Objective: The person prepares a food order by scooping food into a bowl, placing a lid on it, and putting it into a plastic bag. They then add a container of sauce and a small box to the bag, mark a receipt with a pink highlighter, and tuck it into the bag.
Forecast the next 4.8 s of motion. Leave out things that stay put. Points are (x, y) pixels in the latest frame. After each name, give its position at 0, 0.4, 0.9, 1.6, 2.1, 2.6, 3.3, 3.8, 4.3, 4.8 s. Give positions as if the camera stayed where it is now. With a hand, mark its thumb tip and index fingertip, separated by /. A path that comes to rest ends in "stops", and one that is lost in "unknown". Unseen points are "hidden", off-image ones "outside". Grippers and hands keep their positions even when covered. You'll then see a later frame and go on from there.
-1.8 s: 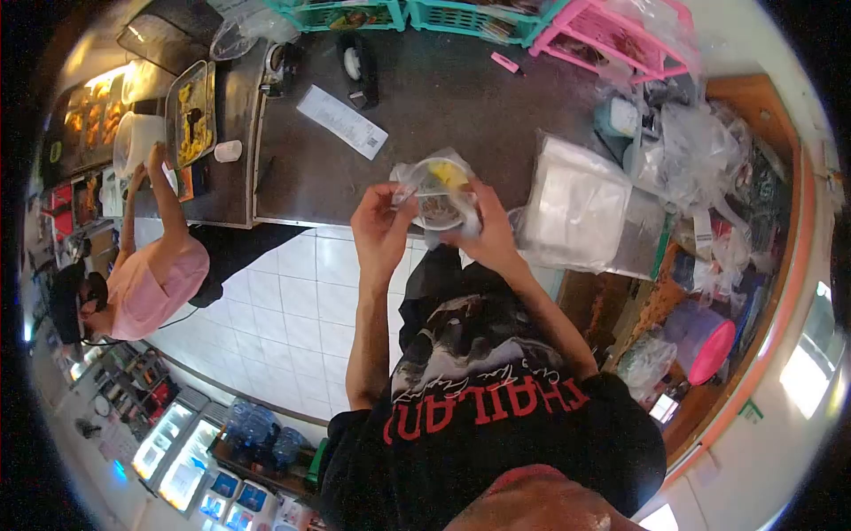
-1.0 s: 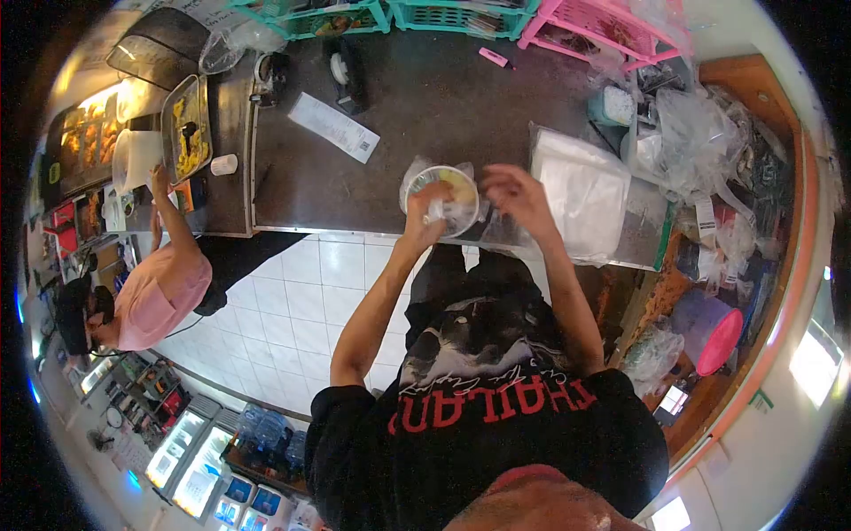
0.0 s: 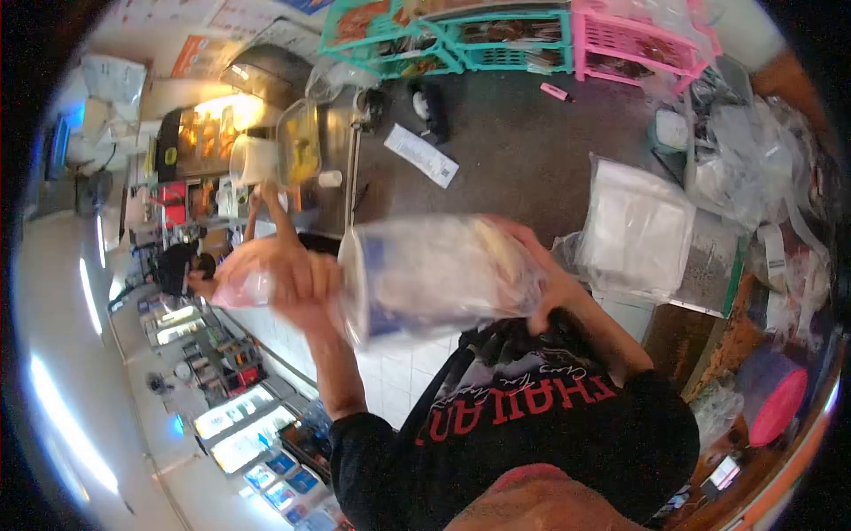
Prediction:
stack of blue paper food bowls in a clear plastic bag: (432, 276) (439, 264) (486, 298) (516, 192) (558, 194) (555, 199) (557, 198) (556, 196) (555, 198) (569, 184)
left hand: (275, 283)/(296, 298) (235, 305)/(283, 305) (281, 375)/(304, 365) (447, 164)/(451, 175) (560, 210)/(565, 207) (558, 204)/(558, 210) (562, 195)/(568, 193) (564, 193)/(569, 189) (571, 180)/(561, 175) (566, 190)/(572, 173)
right hand: (535, 288)/(485, 230) (527, 271)/(487, 207) (550, 259)/(490, 220) (546, 244)/(555, 185) (673, 132)/(674, 128) (687, 130)/(687, 128) (669, 130)/(672, 126) (641, 158)/(640, 155) (588, 193)/(586, 188) (555, 226)/(555, 219)

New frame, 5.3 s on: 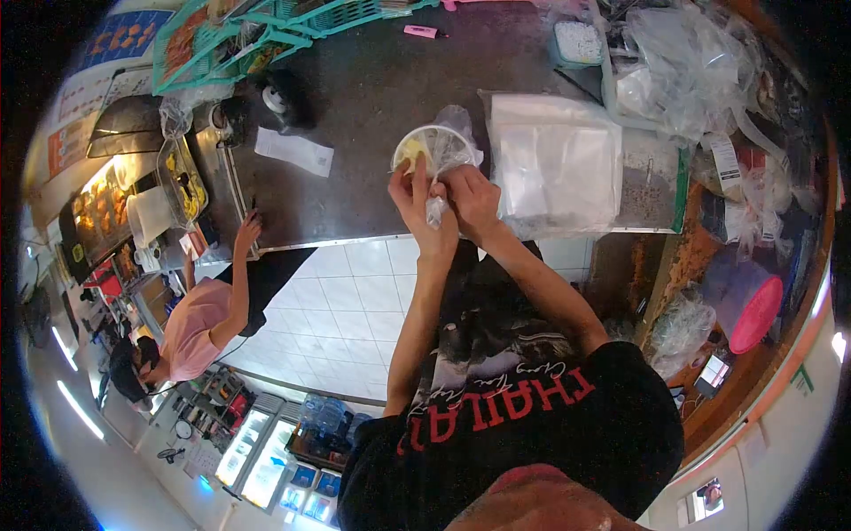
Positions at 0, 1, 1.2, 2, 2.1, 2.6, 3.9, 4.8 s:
left hand: (437, 189)/(423, 156) (449, 195)/(436, 155) (441, 189)/(430, 157) (429, 197)/(426, 159) (429, 195)/(426, 160) (429, 188)/(430, 162) (422, 183)/(428, 161) (428, 205)/(426, 171)
right hand: (438, 191)/(446, 185) (439, 194)/(443, 186) (436, 185)/(444, 179) (448, 151)/(460, 134) (447, 153)/(458, 134) (447, 155)/(450, 139) (444, 161)/(436, 143) (451, 138)/(446, 124)

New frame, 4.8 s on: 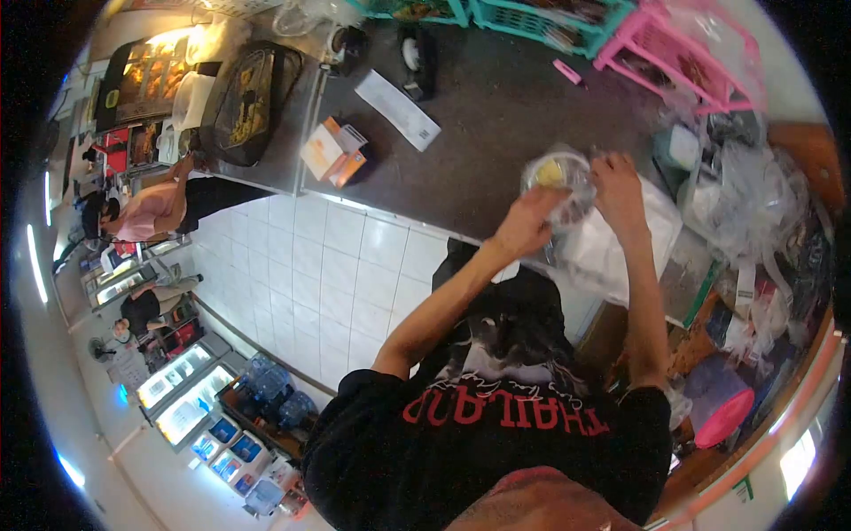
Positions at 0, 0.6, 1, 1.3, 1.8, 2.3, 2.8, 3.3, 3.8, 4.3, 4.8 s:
white printed receipt: (398, 110) (392, 116) (381, 154) (379, 171) (372, 169) (399, 174) (551, 160) (554, 176) stops
left hand: (545, 222)/(564, 194) (397, 160)/(403, 156) (386, 155)/(386, 145) (382, 175)/(382, 163) (378, 175)/(374, 160) (411, 191)/(417, 167) (512, 152)/(510, 143) (533, 147)/(529, 152) (466, 133)/(474, 127) (402, 95)/(422, 97) (424, 107)/(427, 109)
right hand: (593, 178)/(595, 165) (411, 139)/(423, 138) (421, 84)/(435, 87) (406, 68)/(420, 78) (419, 101)/(427, 111) (412, 176)/(430, 174) (606, 181)/(606, 176) (580, 196)/(584, 197) (443, 159)/(453, 139) (399, 113)/(402, 118) (419, 142)/(425, 146)

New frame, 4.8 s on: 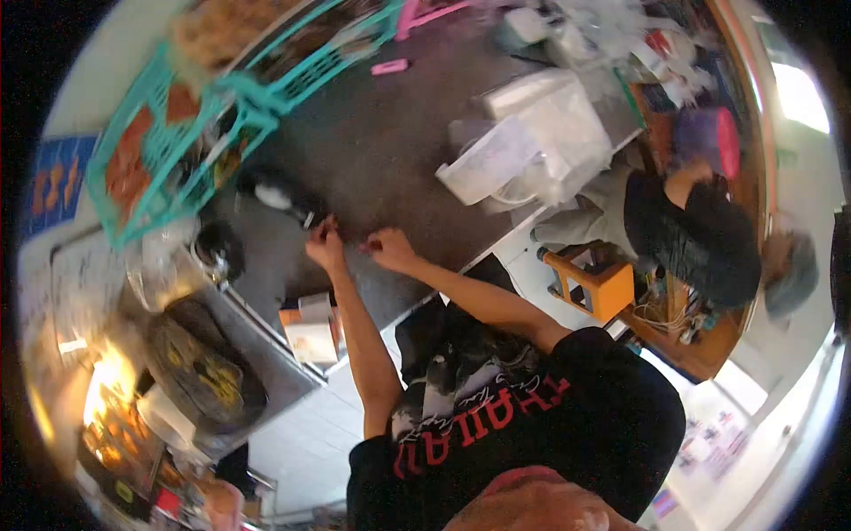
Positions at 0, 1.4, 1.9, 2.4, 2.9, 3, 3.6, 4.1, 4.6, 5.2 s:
stack of blue paper food bowls in a clear plastic bag: (503, 165) (512, 171) (564, 178) (628, 191) (635, 233) (635, 241) (633, 278) (649, 229) (673, 159) (666, 115)
white printed receipt: (488, 161) (488, 168) (548, 188) (622, 203) (629, 247) (630, 255) (628, 283) (641, 225) (665, 155) (661, 120)
left hand: (330, 221)/(332, 219) (429, 166)/(430, 165) (509, 177)/(508, 173) (563, 183)/(571, 172) (561, 201)/(597, 185) (553, 205)/(597, 190) (598, 258)/(594, 227) (607, 216)/(600, 199) (608, 155)/(596, 149) (627, 115)/(614, 106)
right hand: (364, 249)/(370, 245) (553, 201)/(550, 174) (620, 230)/(616, 212) (720, 259)/(700, 230) (707, 294)/(705, 270) (704, 302)/(705, 282) (699, 308)/(706, 303) (720, 260)/(733, 252) (752, 177)/(755, 168) (724, 125)/(695, 87)

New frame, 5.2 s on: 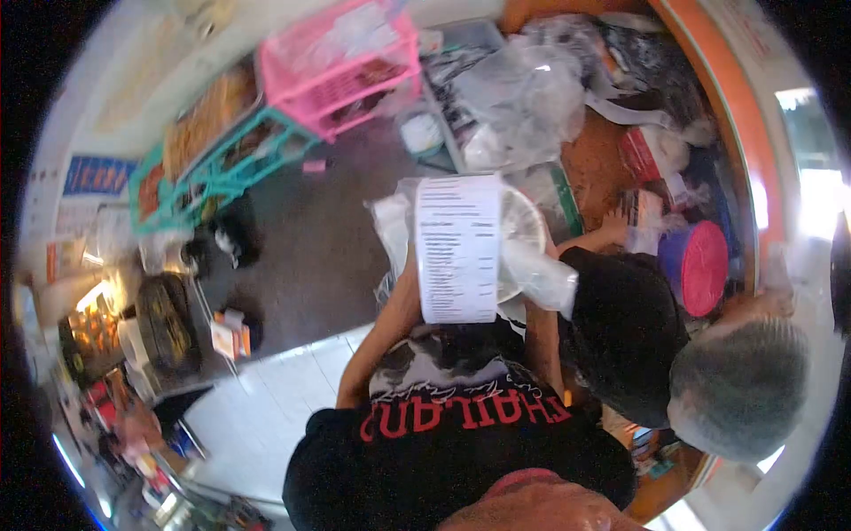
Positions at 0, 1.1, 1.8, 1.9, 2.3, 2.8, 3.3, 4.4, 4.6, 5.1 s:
stack of blue paper food bowls in a clear plastic bag: (479, 242) (471, 263) (521, 152) (556, 128) (688, 122) (673, 163) (641, 169) (633, 162) stops
white printed receipt: (457, 248) (448, 278) (530, 147) (565, 123) (705, 118) (678, 159) (654, 160) (632, 168) stops
left hand: (425, 241)/(443, 228) (417, 245)/(437, 228) (526, 166)/(533, 153) (519, 138)/(544, 139) (455, 218)/(479, 224) (442, 226)/(455, 236) (399, 240)/(408, 247) (249, 369)/(253, 365) (247, 370)/(253, 367) (269, 370)/(275, 364)
right hand: (524, 257)/(521, 202) (498, 257)/(497, 214) (620, 163)/(637, 142) (663, 144)/(677, 131) (746, 119)/(753, 116) (713, 154)/(717, 160) (687, 143)/(693, 151) (289, 319)/(286, 304) (345, 305)/(348, 292) (448, 270)/(452, 262)

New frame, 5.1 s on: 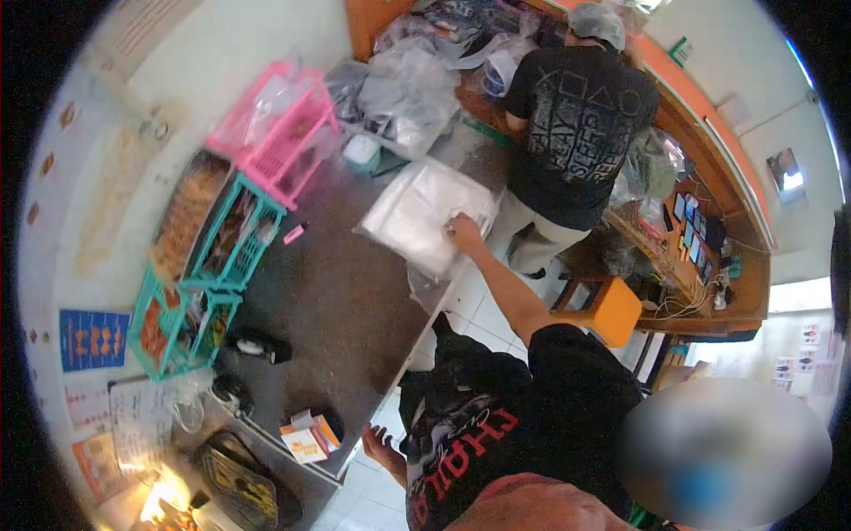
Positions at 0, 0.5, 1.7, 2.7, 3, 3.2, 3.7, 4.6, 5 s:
empty clear plastic bag: (425, 215) (428, 214) (450, 216) (360, 331) (378, 320) (369, 325) (348, 341) (393, 364) (398, 367)
left hand: (367, 431)/(368, 424) (385, 370)/(385, 366) (339, 281)/(341, 252) (363, 335)/(360, 332) (345, 359)/(344, 377) (335, 355)/(336, 364) (327, 361)/(327, 374) (358, 395)/(353, 384) (392, 420)/(391, 409)
right hand: (450, 232)/(448, 225) (445, 203)/(445, 201) (524, 126)/(507, 149) (387, 315)/(389, 304) (410, 275)/(411, 269) (408, 298)/(402, 289) (374, 306)/(368, 299) (413, 317)/(406, 316) (394, 308)/(384, 295)

